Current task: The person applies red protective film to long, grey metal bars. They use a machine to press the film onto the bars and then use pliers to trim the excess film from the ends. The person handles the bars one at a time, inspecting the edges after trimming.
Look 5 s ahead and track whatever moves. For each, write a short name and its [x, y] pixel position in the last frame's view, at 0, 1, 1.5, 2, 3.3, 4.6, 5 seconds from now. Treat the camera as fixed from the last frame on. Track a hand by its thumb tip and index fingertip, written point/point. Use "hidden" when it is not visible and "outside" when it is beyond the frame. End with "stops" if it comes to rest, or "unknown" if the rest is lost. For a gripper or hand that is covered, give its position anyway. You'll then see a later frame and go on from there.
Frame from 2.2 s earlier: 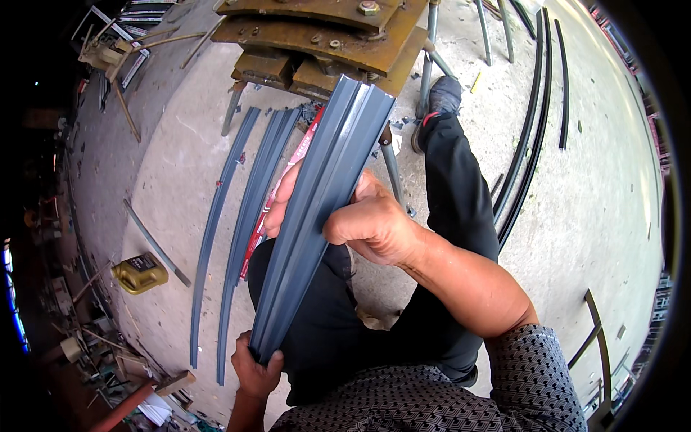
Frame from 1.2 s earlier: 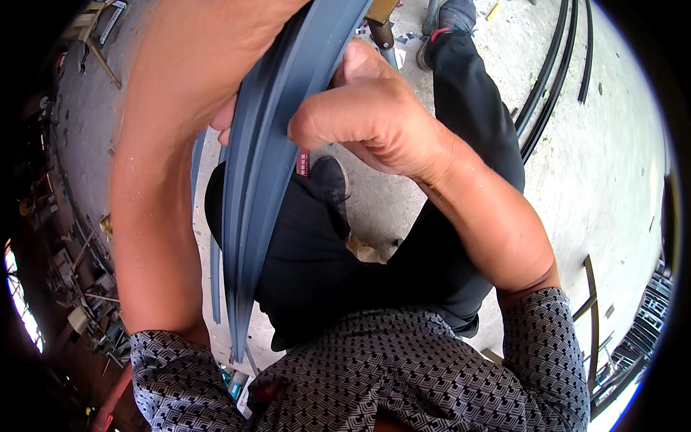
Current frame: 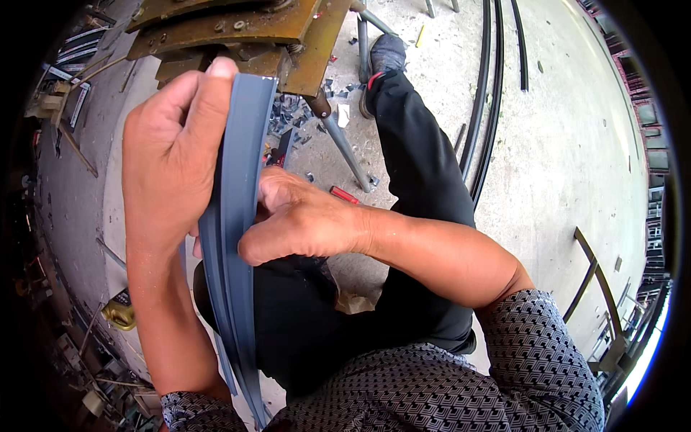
long grey metal bar: [230, 243] [188, 267] [286, 251] [272, 341] [271, 331] [222, 224] [217, 221]
left hand: [230, 60]/[231, 120] [185, 83]/[188, 80] [250, 61]/[247, 82] [277, 283]/[230, 271] [275, 289]/[223, 267] [249, 276]/[205, 261] [243, 272]/[200, 257]
right hand: [249, 253]/[208, 239] [315, 236]/[317, 220] [349, 206]/[351, 199] [358, 208]/[360, 198] [368, 250]/[362, 244] [345, 257]/[347, 251] [347, 260]/[346, 253]

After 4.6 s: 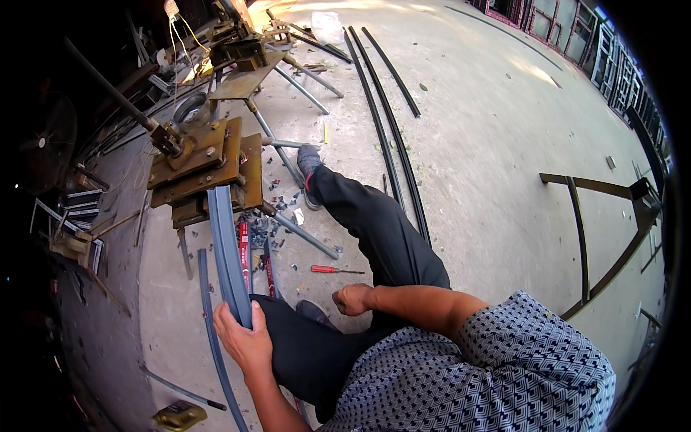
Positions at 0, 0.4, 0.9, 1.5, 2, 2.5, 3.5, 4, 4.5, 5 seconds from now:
long grey metal bar: [239, 302] [236, 301] [225, 311] [234, 309] [248, 312] [247, 328] [236, 280] stops
left hand: [253, 306]/[225, 303] [249, 305]/[222, 303] [238, 307]/[214, 306] [236, 291]/[215, 292] [252, 286]/[232, 285] [240, 283]/[226, 282] [273, 279]/[262, 274] [272, 280]/[272, 276] [303, 282]/[298, 279] [444, 184]/[433, 196]
right hand: [340, 308]/[342, 305] [341, 308]/[341, 305] [341, 308]/[342, 304] [371, 295]/[371, 287] [458, 226]/[454, 215] [494, 213]/[494, 206] [467, 206]/[463, 198] [482, 205]/[470, 195] [482, 189]/[478, 187] [492, 196]/[486, 194]

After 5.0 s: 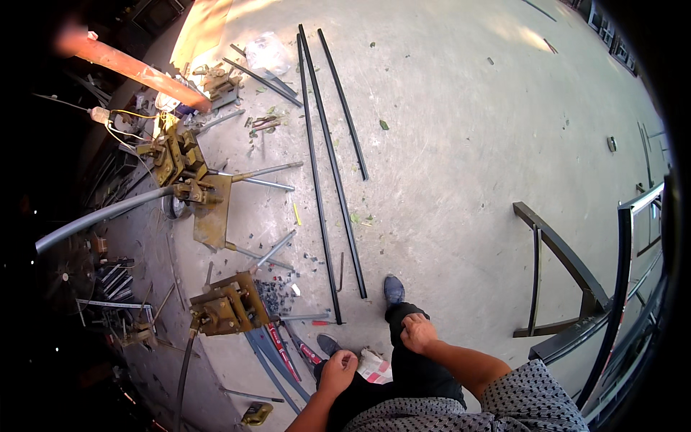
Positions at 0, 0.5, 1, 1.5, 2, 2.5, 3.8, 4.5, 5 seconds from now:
left hand: [354, 358]/[352, 357] [338, 354]/[338, 355] [320, 347]/[321, 349] [289, 335]/[291, 336] [262, 319]/[266, 326] [280, 224]/[282, 230] outside [511, 14]/[509, 17] [551, 6]/[549, 9]
right hand: [406, 330]/[405, 324] [450, 333]/[448, 334] [438, 324]/[435, 325] [431, 332]/[430, 330] [419, 295]/[418, 294] [435, 180]/[432, 183] [538, 106]/[534, 110] [583, 83]/[581, 84] [594, 78]/[593, 80]

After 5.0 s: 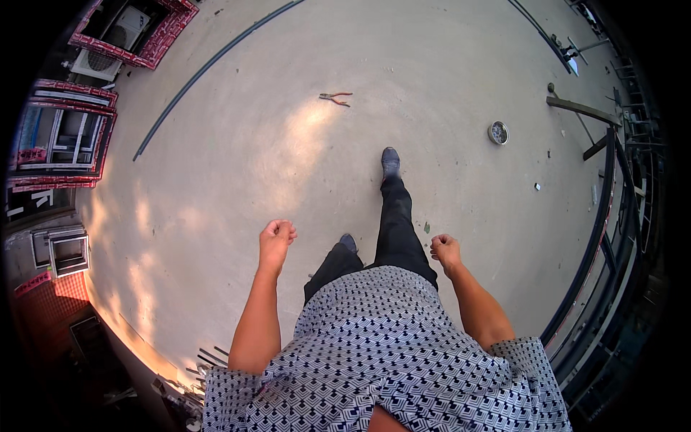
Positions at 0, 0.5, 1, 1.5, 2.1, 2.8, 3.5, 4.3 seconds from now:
red-handled pliers: [335, 98] [335, 98] [334, 100] [341, 97] [311, 152] [326, 242] [349, 416] outside
left hand: [287, 223]/[291, 226] [335, 205]/[334, 209] [316, 199]/[317, 202] [316, 195]/[316, 194] [338, 187]/[336, 188] [352, 206]/[346, 203] [364, 397]/[367, 389] outside/[392, 425]
right hand: [434, 239]/[432, 241] [396, 111]/[399, 115] [350, 113]/[355, 111] [351, 104]/[354, 99] [330, 150]/[340, 149] [353, 220]/[356, 211] [360, 402]/[365, 391] outside

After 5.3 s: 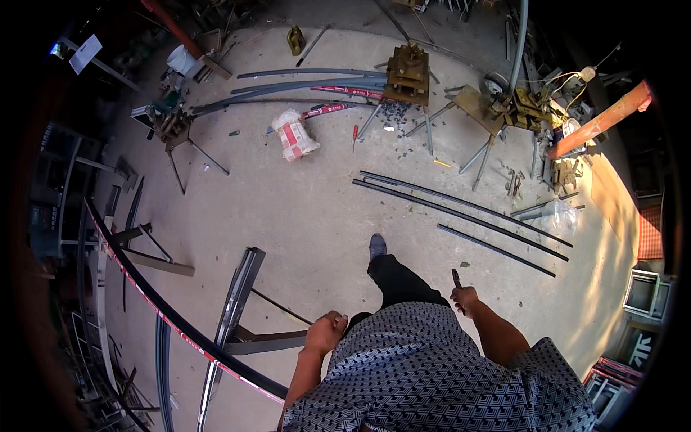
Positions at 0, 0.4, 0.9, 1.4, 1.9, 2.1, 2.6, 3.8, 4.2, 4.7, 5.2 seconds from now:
long grey metal bar: [283, 90] [283, 90] [283, 90] [283, 90] [283, 90] [283, 90] [283, 90] [332, 82] [327, 93] [332, 95] [326, 94]
red-handled pliers: [458, 285] [417, 150] [417, 201] [403, 114] [387, 137] [374, 146] [344, 130] [368, 128] [370, 115] [365, 99] [366, 100]
left hand: [346, 317]/[339, 321] [300, 225]/[297, 235] [261, 143]/[258, 153] [295, 113]/[290, 114] [310, 94]/[309, 92] [304, 85]/[303, 83] [291, 75]/[287, 74] [366, 83]/[363, 86] [365, 81]/[364, 83] [355, 76]/[358, 80] [350, 84]/[350, 87]
right hand: [453, 293]/[452, 299] [411, 160]/[412, 169] [409, 207]/[407, 213] [397, 119]/[394, 125] [378, 140]/[374, 145] [364, 145]/[357, 150] [336, 127]/[328, 134] [362, 127]/[359, 131] [362, 113]/[359, 119] [355, 99]/[356, 102] [356, 102]/[358, 104]

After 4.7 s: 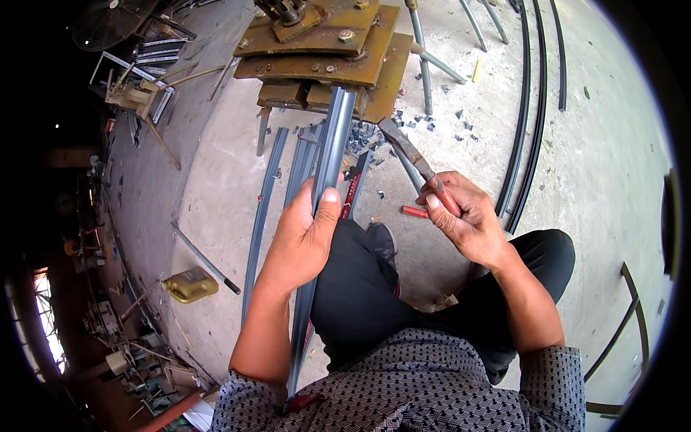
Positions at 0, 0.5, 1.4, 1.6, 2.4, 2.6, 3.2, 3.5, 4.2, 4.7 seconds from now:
long grey metal bar: [313, 243] [312, 254] [299, 238] [297, 239] [304, 227] [307, 222] [306, 223] [305, 225] [320, 234] [360, 254]
red-handled pliers: [424, 171] [442, 169] [451, 159] [452, 150] [465, 136] [475, 135] [461, 138] [465, 140] [496, 122] [510, 125]
left hand: [331, 188]/[336, 180] [367, 214]/[361, 212] [368, 216]/[353, 208] [367, 217]/[352, 208] [374, 209]/[359, 207] [374, 208]/[360, 207] [374, 202]/[369, 208] [373, 204]/[365, 206] [371, 213]/[386, 224] [394, 239]/[420, 260]
right hand: [428, 203]/[425, 203] [452, 205]/[447, 196] [470, 195]/[467, 183] [476, 186]/[485, 183] [490, 170]/[503, 179] [490, 178]/[507, 190] [477, 166]/[491, 179] [483, 176]/[499, 192] [520, 153]/[527, 154] [533, 120]/[521, 105]

